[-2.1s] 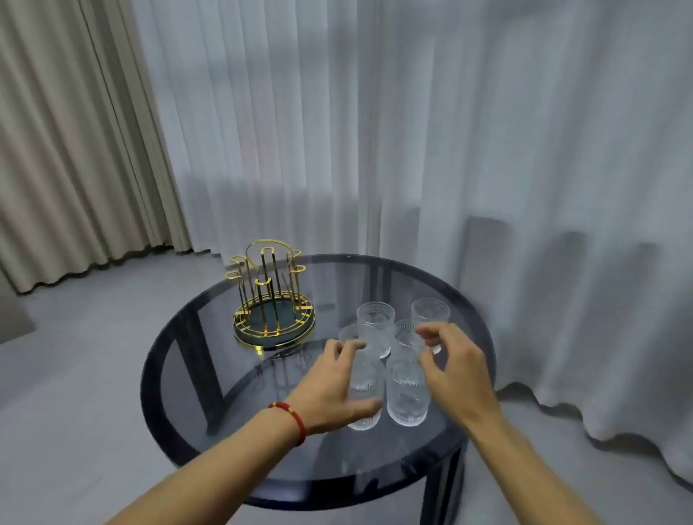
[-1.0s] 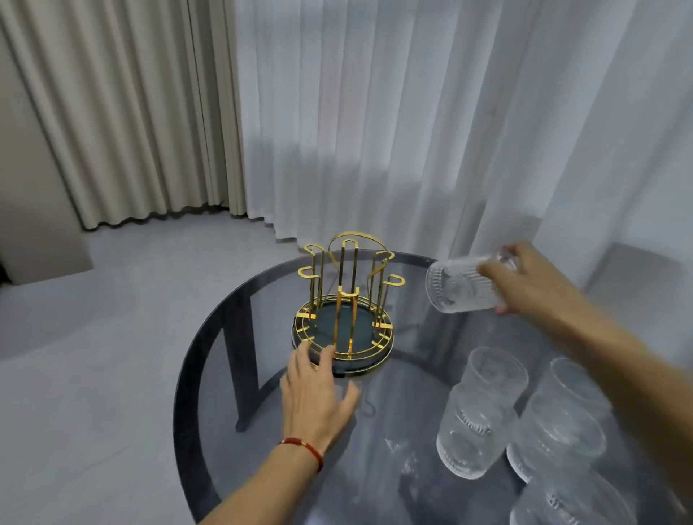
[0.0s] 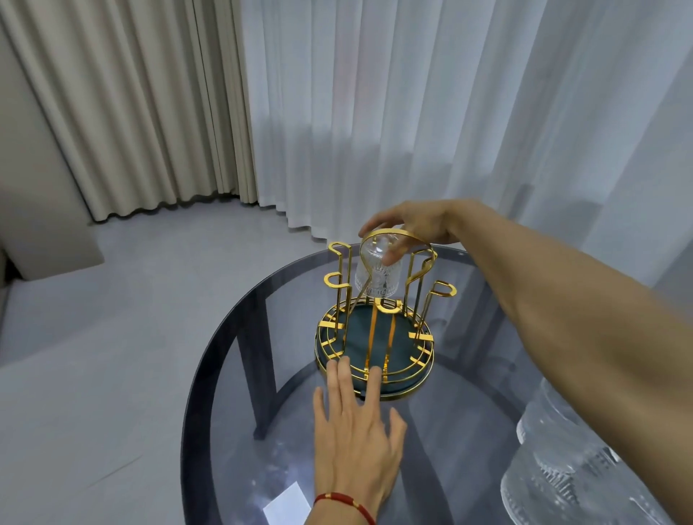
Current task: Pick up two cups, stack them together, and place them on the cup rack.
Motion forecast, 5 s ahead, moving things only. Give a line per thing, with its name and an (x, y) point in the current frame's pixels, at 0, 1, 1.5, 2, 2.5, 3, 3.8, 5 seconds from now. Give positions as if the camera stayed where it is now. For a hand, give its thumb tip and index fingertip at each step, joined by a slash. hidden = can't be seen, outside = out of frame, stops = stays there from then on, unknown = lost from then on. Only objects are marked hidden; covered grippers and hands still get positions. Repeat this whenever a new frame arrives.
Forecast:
clear ribbed glass cup: outside outside outside outside (481, 387) (465, 233) (420, 280) (424, 283)
left hand: (392, 408)/(376, 370) (455, 446)/(423, 387) outside outside/(644, 508) (418, 377)/(421, 351) (392, 412)/(371, 362) (393, 410)/(371, 361) (526, 491)/(531, 418)
right hand: (382, 262)/(359, 237) outside outside outside (518, 378)/(517, 337) (460, 218)/(490, 194) (425, 281)/(412, 248) (549, 505)/(593, 426)

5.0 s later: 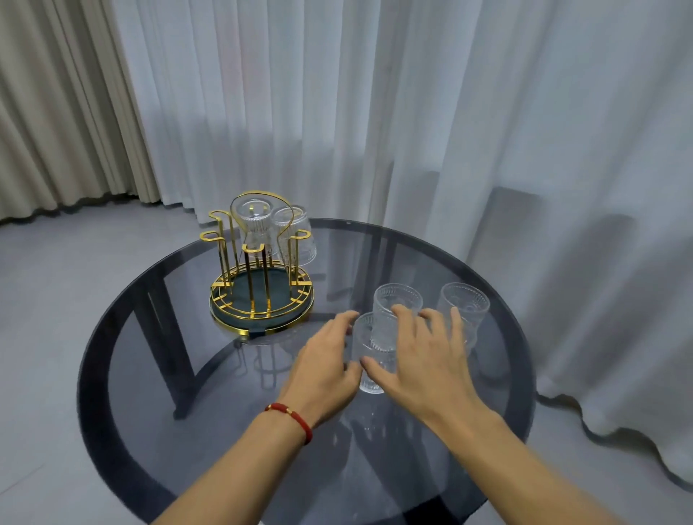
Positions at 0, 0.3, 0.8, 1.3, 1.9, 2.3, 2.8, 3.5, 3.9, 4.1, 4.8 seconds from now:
clear ribbed glass cup: (371, 352) (367, 344) (321, 339) (321, 268) (200, 178) (212, 214) (220, 237) (213, 230) stops
clear ribbed glass cup: (435, 349) (435, 349) (435, 349) (435, 349) (435, 349) (435, 349) (435, 349) (435, 349) (435, 349) (442, 349) (343, 341)
left hand: (356, 359)/(357, 311) (371, 350)/(360, 307) (307, 322)/(310, 314) (263, 327)/(253, 306) (272, 338)/(257, 305) (272, 336)/(258, 307) (262, 335)/(256, 308) (273, 337)/(265, 310) (324, 343)/(329, 313) (330, 346)/(334, 315) (338, 326)/(329, 304)
right hand: (362, 357)/(397, 309) (361, 368)/(386, 312) (337, 323)/(342, 303) (331, 263)/(350, 243) (177, 154)/(200, 133) (190, 202)/(207, 179) (201, 232)/(206, 199) (285, 295)/(276, 270) (409, 341)/(451, 303) (419, 343)/(473, 318) (338, 348)/(357, 292)

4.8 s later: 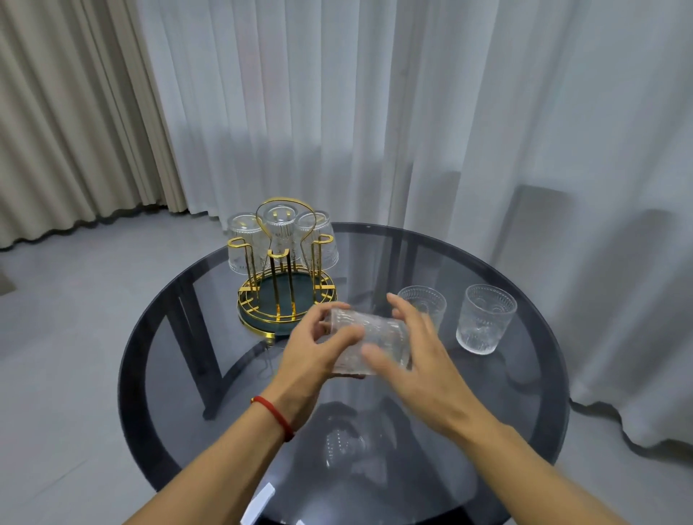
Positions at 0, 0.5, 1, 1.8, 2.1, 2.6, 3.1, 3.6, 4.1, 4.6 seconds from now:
clear ribbed glass cup: (368, 343) (324, 298) (237, 217) (244, 267) (239, 267) (245, 266) stops
clear ribbed glass cup: (423, 307) (423, 307) (423, 307) (423, 307) (423, 307) (423, 307) (407, 321) (352, 330) (340, 322) (378, 268)
left hand: (363, 328)/(353, 307) (300, 350)/(283, 312) (305, 355)/(289, 310) (299, 354)/(287, 311) (302, 356)/(288, 313) (320, 347)/(314, 310) (351, 338)/(352, 312) (376, 355)/(351, 292) (333, 332)/(318, 306) (318, 341)/(302, 317)
right hand: (363, 350)/(381, 295) (332, 281)/(344, 242) (221, 197)/(244, 167) (223, 251)/(250, 232) (230, 248)/(253, 229) (388, 320)/(403, 287) (397, 321)/(421, 282) (352, 369)/(339, 293) (358, 303)/(351, 309) (388, 250)/(408, 241)

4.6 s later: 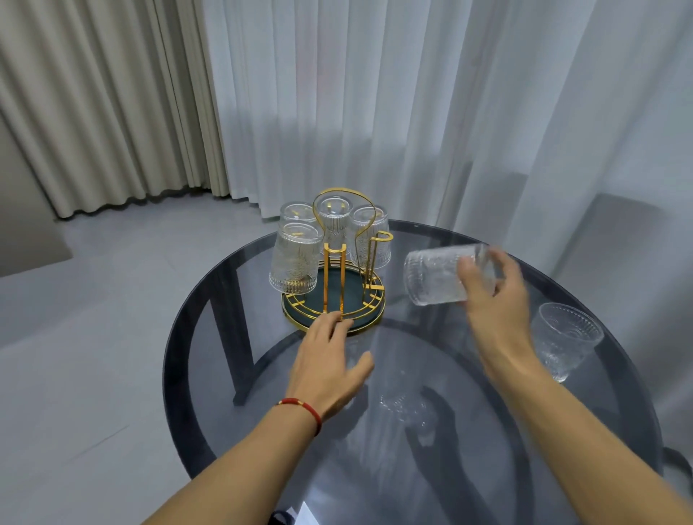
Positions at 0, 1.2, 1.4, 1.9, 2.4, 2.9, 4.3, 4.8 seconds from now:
clear ribbed glass cup: (446, 275) (372, 262) (379, 267) stops
clear ribbed glass cup: (563, 340) (563, 340) (563, 340) (561, 341) (531, 339) (422, 336) (334, 267) (333, 273)
left hand: (368, 346)/(350, 318) (367, 357)/(348, 313) (368, 359)/(351, 313) (431, 371)/(436, 330) (452, 364)/(449, 335) (407, 317)/(397, 299) (348, 361)/(346, 320) (351, 362)/(348, 318)
right hand: (463, 256)/(481, 247) (354, 257)/(389, 219) (375, 272)/(411, 226) (536, 349)/(597, 309) (505, 360)/(542, 321) (438, 336)/(432, 308) (320, 256)/(334, 227) (341, 252)/(351, 224)

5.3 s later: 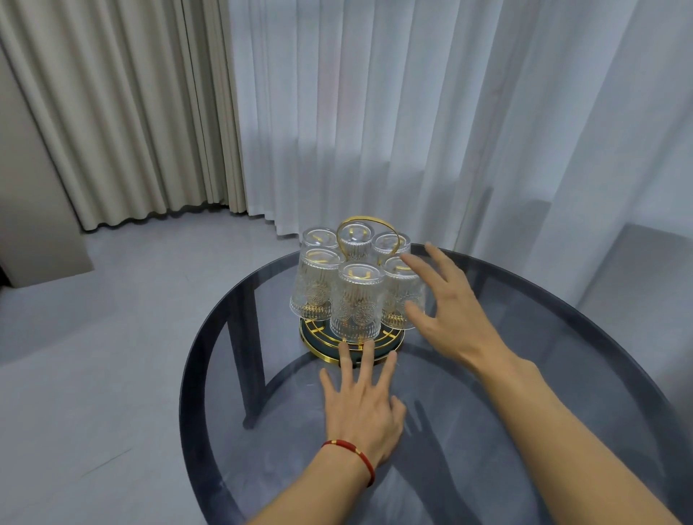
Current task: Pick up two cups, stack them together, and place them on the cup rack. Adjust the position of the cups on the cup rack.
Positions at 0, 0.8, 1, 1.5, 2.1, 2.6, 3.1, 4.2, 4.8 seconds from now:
left hand: (397, 392)/(392, 346) (395, 392)/(383, 348) (395, 394)/(382, 349) stops
right hand: (406, 301)/(402, 253) (399, 283)/(405, 258) (401, 285)/(402, 262) (418, 282)/(412, 272) (409, 220)/(403, 213) (416, 219)/(391, 240) (413, 220)/(395, 241) (354, 190)/(349, 234) (350, 181)/(353, 225)

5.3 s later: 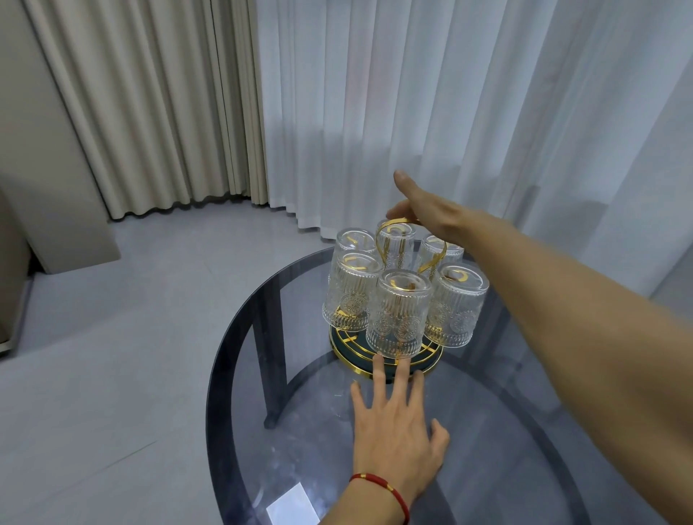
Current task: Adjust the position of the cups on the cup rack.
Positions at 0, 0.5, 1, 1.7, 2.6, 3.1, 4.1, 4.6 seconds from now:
right hand: (395, 170)/(387, 219) (391, 171)/(380, 214) (353, 202)/(352, 242) (354, 203)/(346, 236) (368, 257)/(376, 257) (334, 283)/(361, 246) (384, 312)/(390, 253) (387, 309)/(390, 263)

